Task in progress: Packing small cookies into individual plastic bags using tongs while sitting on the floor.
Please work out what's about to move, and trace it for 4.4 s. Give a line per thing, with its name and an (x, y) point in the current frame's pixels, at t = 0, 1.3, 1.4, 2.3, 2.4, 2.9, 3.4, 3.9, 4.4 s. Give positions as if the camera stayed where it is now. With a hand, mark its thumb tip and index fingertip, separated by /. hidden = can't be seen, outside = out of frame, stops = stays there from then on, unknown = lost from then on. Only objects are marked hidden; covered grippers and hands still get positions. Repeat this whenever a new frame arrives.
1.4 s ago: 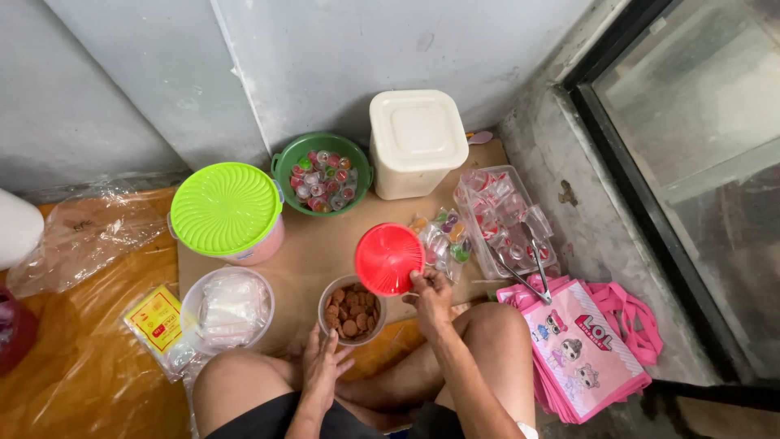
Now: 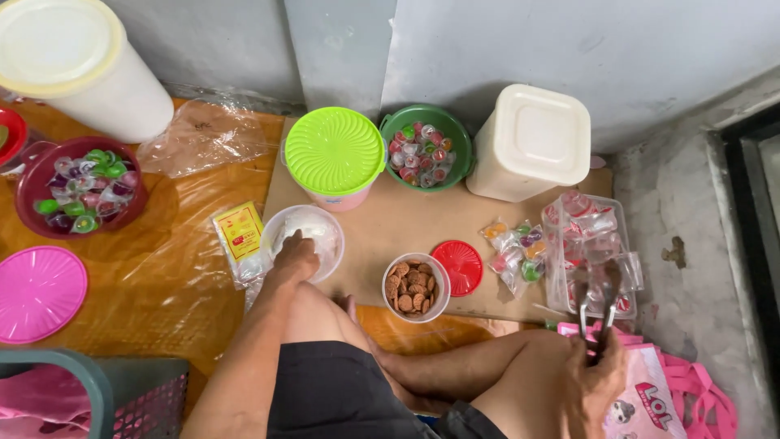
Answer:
metal tongs: (595, 315) (478, 314) (477, 315) (454, 334) (450, 326) (442, 314) (430, 320) (460, 366) (434, 336)
small clear plastic bag: hidden (426, 334) (426, 337) (404, 338) (387, 329) (365, 309) (366, 301) stops
left hand: (310, 256)/(309, 244) (438, 360)/(420, 340) (439, 365)/(423, 352) (428, 331)/(438, 325) (404, 319)/(414, 321) (355, 285)/(374, 288) (361, 280)/(371, 276) (371, 285)/(380, 277) (377, 280)/(385, 277)
right hand: (578, 342)/(603, 328) (439, 344)/(453, 342) (437, 347)/(451, 342) (420, 360)/(420, 348) (416, 349)/(417, 353) (448, 336)/(457, 320) (434, 333)/(438, 323) (464, 373)/(456, 375) (437, 355)/(443, 338)

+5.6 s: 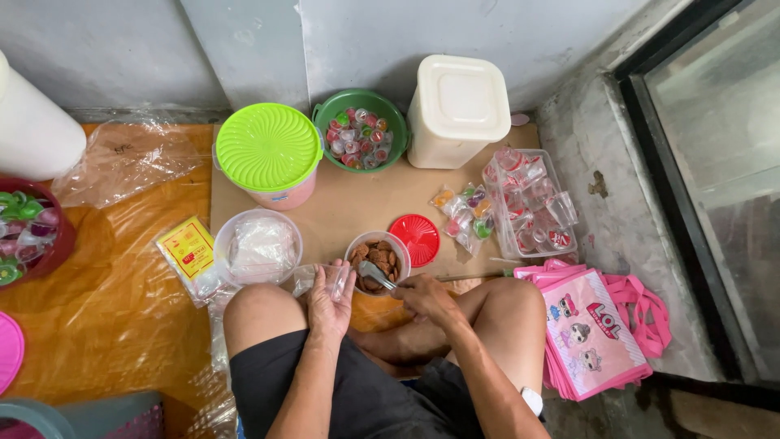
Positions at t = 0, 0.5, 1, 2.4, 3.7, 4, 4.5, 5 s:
metal tongs: (385, 282) (397, 317) (411, 276) (408, 308) (394, 288) (384, 305) (404, 278) (406, 290)
small clear plastic bag: (324, 279) (331, 279) (329, 278) (332, 280) (333, 280) (334, 282) (338, 284) (362, 302)
left hand: (316, 265)/(327, 262) (336, 266)/(351, 263) (328, 264)/(338, 258) (316, 263)/(331, 263) (314, 264)/(329, 263) (325, 268)/(339, 261) (322, 274)/(339, 269) (345, 295)/(329, 286)
right hand: (396, 293)/(400, 289) (403, 320)/(402, 333) (422, 291)/(427, 282) (410, 313)/(412, 307) (410, 298)/(412, 295) (394, 311)/(390, 315) (406, 296)/(428, 274) (391, 303)/(406, 269)

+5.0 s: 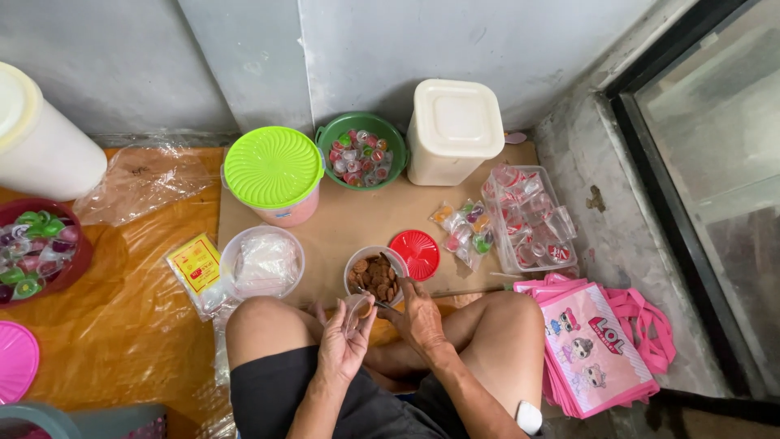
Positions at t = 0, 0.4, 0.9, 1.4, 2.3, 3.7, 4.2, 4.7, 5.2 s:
small clear plastic bag: (356, 312) (369, 318) (373, 315) (383, 315) (394, 314) (384, 322) stops
left hand: (339, 306)/(324, 297) (351, 309)/(369, 301) (355, 307)/(372, 296) (359, 310)/(364, 292) (382, 319)/(378, 302) (385, 327)/(373, 309) (387, 330)/(376, 310) stops
right hand: (385, 313)/(399, 279) (371, 341)/(376, 322) (389, 327)/(388, 305) (415, 317)/(405, 309) (416, 308)/(408, 309) (406, 321)/(412, 312) (406, 324)/(412, 317) stops

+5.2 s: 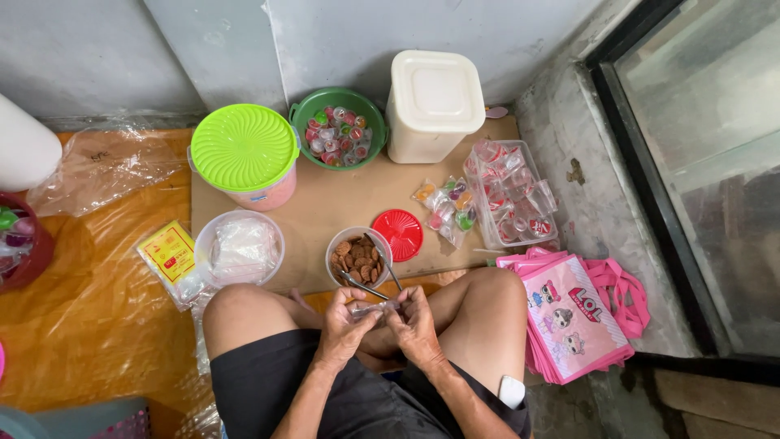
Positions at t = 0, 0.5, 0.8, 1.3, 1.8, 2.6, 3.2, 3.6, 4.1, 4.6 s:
small clear plastic bag: (372, 311) (364, 314) (363, 314) (376, 327) (371, 318) (370, 317) (371, 311) (451, 233) (444, 238) (451, 238)
left hand: (376, 318)/(364, 297) (365, 318)/(349, 300) (355, 317)/(339, 300) (363, 329)/(346, 321) (356, 315)/(343, 311) (355, 305)/(344, 296) (353, 307)/(339, 298) (272, 300)/(253, 299) (254, 296)/(235, 301) (255, 289)/(239, 293)
right hand: (388, 310)/(397, 304) (383, 319)/(398, 306) (386, 317)/(400, 307) (391, 335)/(386, 320) (393, 318)/(396, 322) (394, 304)/(388, 311) (391, 307)/(387, 308) (469, 224)/(462, 224) (460, 218)/(456, 220) (462, 219)/(477, 210)

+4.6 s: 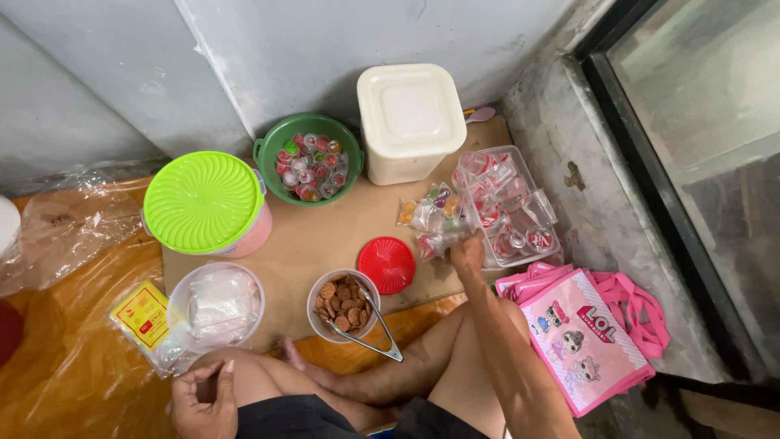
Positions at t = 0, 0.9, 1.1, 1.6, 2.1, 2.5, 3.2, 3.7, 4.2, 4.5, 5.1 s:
larger clear plastic bag: hidden hidden hidden hidden hidden (205, 303) (329, 376) outside outside (196, 427) hidden
left hand: (229, 367)/(210, 375) (230, 353)/(213, 339) (234, 342)/(228, 334) (239, 339)/(229, 328) (247, 346)/(242, 332) (230, 322)/(229, 312) (341, 411)/(329, 382) (337, 436)/(353, 400) outside outside (219, 338)/(229, 317)
right hand: (457, 246)/(473, 234) (404, 291)/(415, 265) (419, 331)/(423, 302) (425, 343)/(435, 314) (423, 337)/(432, 312) (430, 331)/(435, 308) (365, 384)/(367, 396) (384, 419)/(372, 418) (366, 406)/(353, 391) (359, 405)/(350, 393) (375, 429)/(369, 412)

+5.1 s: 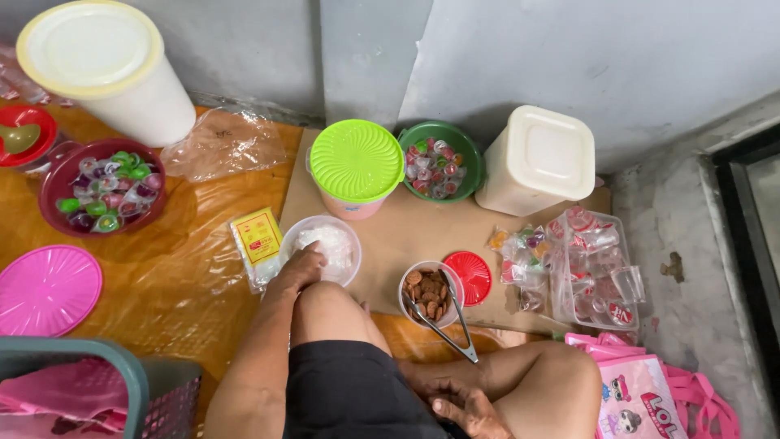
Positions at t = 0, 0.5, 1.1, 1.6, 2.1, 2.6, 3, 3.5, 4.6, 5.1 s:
metal tongs: (448, 329) (448, 329) (448, 329) (448, 329) (448, 329) (445, 311) (453, 310) (450, 305) (444, 325) (456, 314)
small clear plastic bag: hidden (314, 249) (427, 351) (433, 346) (410, 344) (386, 298) (383, 292) (385, 292) (386, 290) (392, 294)
left hand: (314, 273)/(324, 260) (313, 254)/(319, 241) (432, 366)/(428, 348) (423, 363)/(423, 349) (417, 346)/(402, 317) (390, 284)/(390, 284) (391, 280)/(389, 283) stops
right hand: (435, 406)/(428, 391) (433, 388)/(426, 379) (438, 360)/(437, 366) (438, 369)/(443, 377) (430, 367)/(436, 345) (444, 336)/(465, 311) (464, 336)/(469, 330) (463, 331)/(467, 320) (460, 354)/(462, 333) (479, 337)/(481, 316)

